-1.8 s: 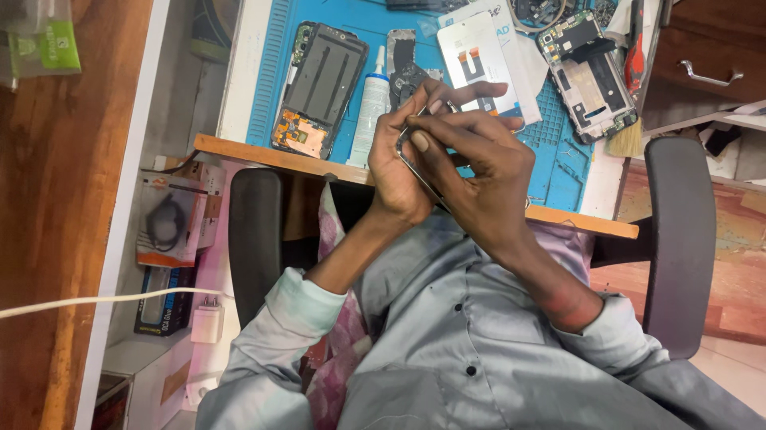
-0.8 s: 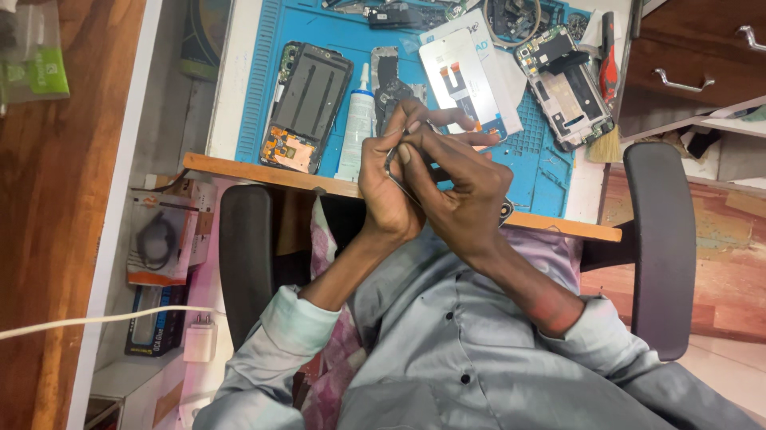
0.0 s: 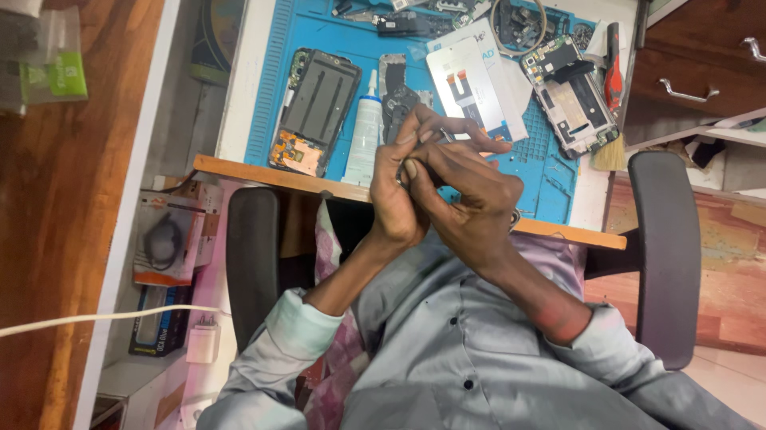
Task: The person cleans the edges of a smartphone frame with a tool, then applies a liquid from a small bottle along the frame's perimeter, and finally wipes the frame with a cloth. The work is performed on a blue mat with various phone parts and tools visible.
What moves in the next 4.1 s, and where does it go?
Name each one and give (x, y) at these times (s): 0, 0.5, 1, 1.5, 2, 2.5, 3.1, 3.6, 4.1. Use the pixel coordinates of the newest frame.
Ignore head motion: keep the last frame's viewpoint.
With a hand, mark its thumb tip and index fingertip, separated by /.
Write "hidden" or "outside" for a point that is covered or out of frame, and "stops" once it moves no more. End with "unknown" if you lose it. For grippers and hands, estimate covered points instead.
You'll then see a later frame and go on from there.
smartphone frame with camera lenses: (452, 190) (455, 186) (454, 189) (460, 190) (466, 191) (468, 193) (472, 202) (467, 199) (462, 194)
left hand: (404, 132)/(436, 142) (401, 136)/(433, 137) (394, 125)/(444, 124) (400, 122)/(455, 127) (404, 131)/(462, 131) (403, 134)/(454, 130) (407, 134)/(451, 148) (406, 136)/(452, 145) (398, 141)/(437, 136)
right hand: (413, 164)/(414, 148) (416, 170)/(421, 154) (418, 168)/(421, 150) (431, 167)/(432, 144) (424, 175)/(431, 155) (427, 171)/(436, 150) (450, 172)/(452, 149) (431, 180)/(436, 160) (428, 168)/(432, 149)

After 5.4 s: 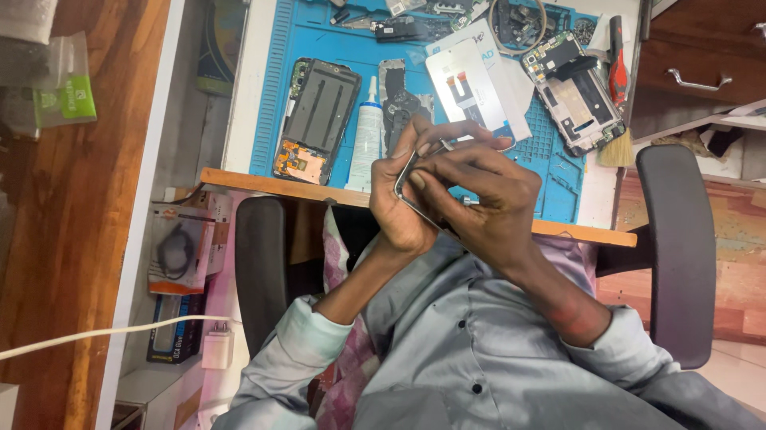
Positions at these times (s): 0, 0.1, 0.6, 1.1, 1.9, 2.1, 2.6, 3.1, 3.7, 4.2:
left hand: (394, 147)/(449, 138) (398, 146)/(449, 144) (379, 131)/(434, 145) (385, 139)/(446, 81) (378, 132)/(449, 85) (375, 131)/(461, 96) (366, 135)/(461, 104) (363, 139)/(462, 106) (363, 139)/(459, 101) (375, 143)/(452, 84)
right hand: (424, 179)/(428, 160) (423, 174)/(429, 155) (427, 171)/(429, 149) (424, 156)/(430, 133) (429, 166)/(433, 142) (430, 168)/(432, 146) (436, 161)/(441, 140) (428, 170)/(429, 150) (436, 154)/(440, 135) (440, 162)/(442, 142)

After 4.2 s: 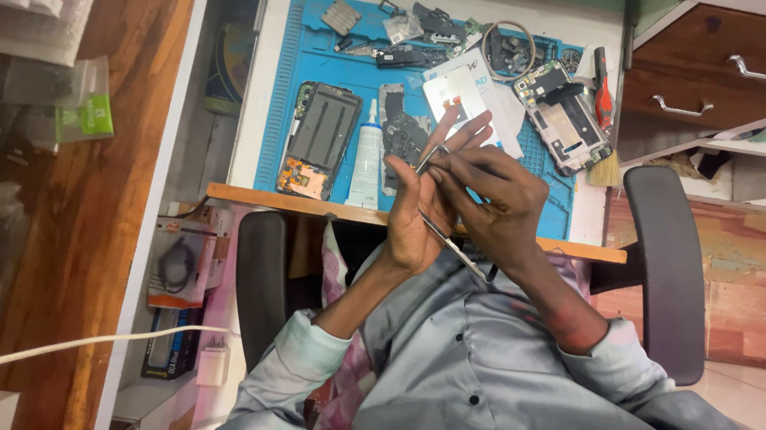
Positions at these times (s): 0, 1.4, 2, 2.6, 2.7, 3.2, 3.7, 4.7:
smartphone frame with camera lenses: (467, 215) (459, 221) (459, 223) (462, 229) (462, 231) (461, 231) stops
left hand: (382, 158)/(454, 103) (377, 145)/(471, 109) (378, 150)/(468, 111) (376, 152)/(477, 120) (377, 151)/(480, 121) (375, 150)/(481, 120) (375, 146)/(472, 117) (403, 163)/(460, 153)
right hand: (442, 176)/(444, 157) (487, 145)/(488, 122) (471, 160)/(475, 140) (448, 179)/(457, 157) (446, 180)/(454, 159) (451, 180)/(460, 154) (437, 194)/(444, 164) (430, 190)/(435, 170)

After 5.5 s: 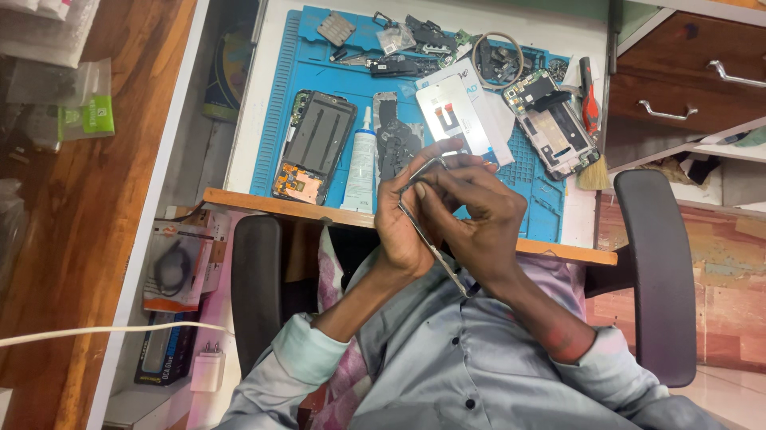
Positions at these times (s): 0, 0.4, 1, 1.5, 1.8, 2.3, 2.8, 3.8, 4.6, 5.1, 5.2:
left hand: (401, 163)/(460, 143) (400, 167)/(455, 140) (398, 167)/(457, 141) (394, 173)/(452, 158) (396, 173)/(456, 163) (397, 176)/(442, 170) (398, 174)/(446, 159) (397, 171)/(440, 159) stops

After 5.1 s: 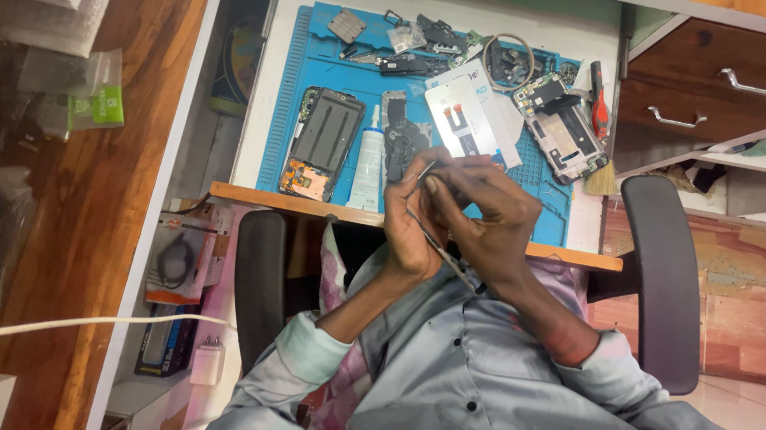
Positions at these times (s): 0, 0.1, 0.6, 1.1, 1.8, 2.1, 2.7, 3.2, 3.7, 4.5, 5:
smartphone frame with camera lenses: (457, 225) (458, 225) (461, 224) (459, 225) (466, 226) (468, 226) (469, 227) (471, 225) (479, 222) (485, 225) (480, 222)
left hand: (406, 174)/(450, 156) (406, 172)/(451, 156) (408, 176)/(460, 144) (406, 175)/(452, 150) (413, 175)/(457, 150) (411, 178)/(451, 149) (414, 183)/(451, 154) (423, 186)/(462, 159) (426, 185)/(467, 153) (437, 202)/(488, 166) (415, 182)/(474, 157)
right hand: (435, 184)/(439, 166) (440, 183)/(442, 164) (439, 190)/(444, 170) (439, 188)/(444, 169) (445, 188)/(448, 168) (443, 190)/(448, 170) (442, 190)/(446, 172) (450, 191)/(454, 173) (457, 192)/(442, 193) (461, 199)/(455, 193) (467, 195)/(467, 182)

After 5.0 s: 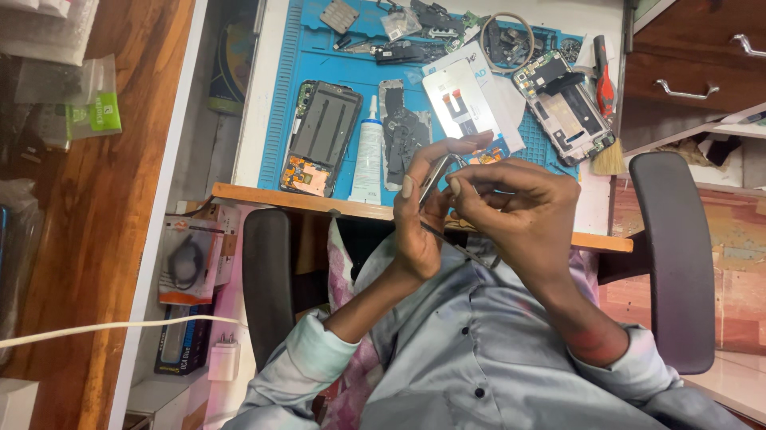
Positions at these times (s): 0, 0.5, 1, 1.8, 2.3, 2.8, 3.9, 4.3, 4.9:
smartphone frame with camera lenses: (472, 213) (466, 212) (458, 208) (461, 210) (461, 209) (462, 211) (479, 216) (463, 199) (461, 198)
left hand: (404, 175)/(464, 146) (384, 156)/(451, 142) (370, 166)/(422, 153) (384, 157)/(425, 170) (392, 153)/(426, 171) (397, 174)/(441, 171) (383, 146)/(461, 132) (410, 159)/(455, 131) (448, 194)/(444, 103)
right hand: (460, 185)/(458, 172) (458, 193)/(452, 177) (445, 185)/(440, 169) (426, 193)/(429, 174) (425, 194)/(433, 181) (420, 207)/(424, 192) (448, 187)/(447, 164) (450, 160)/(450, 140) (474, 177)/(468, 153)

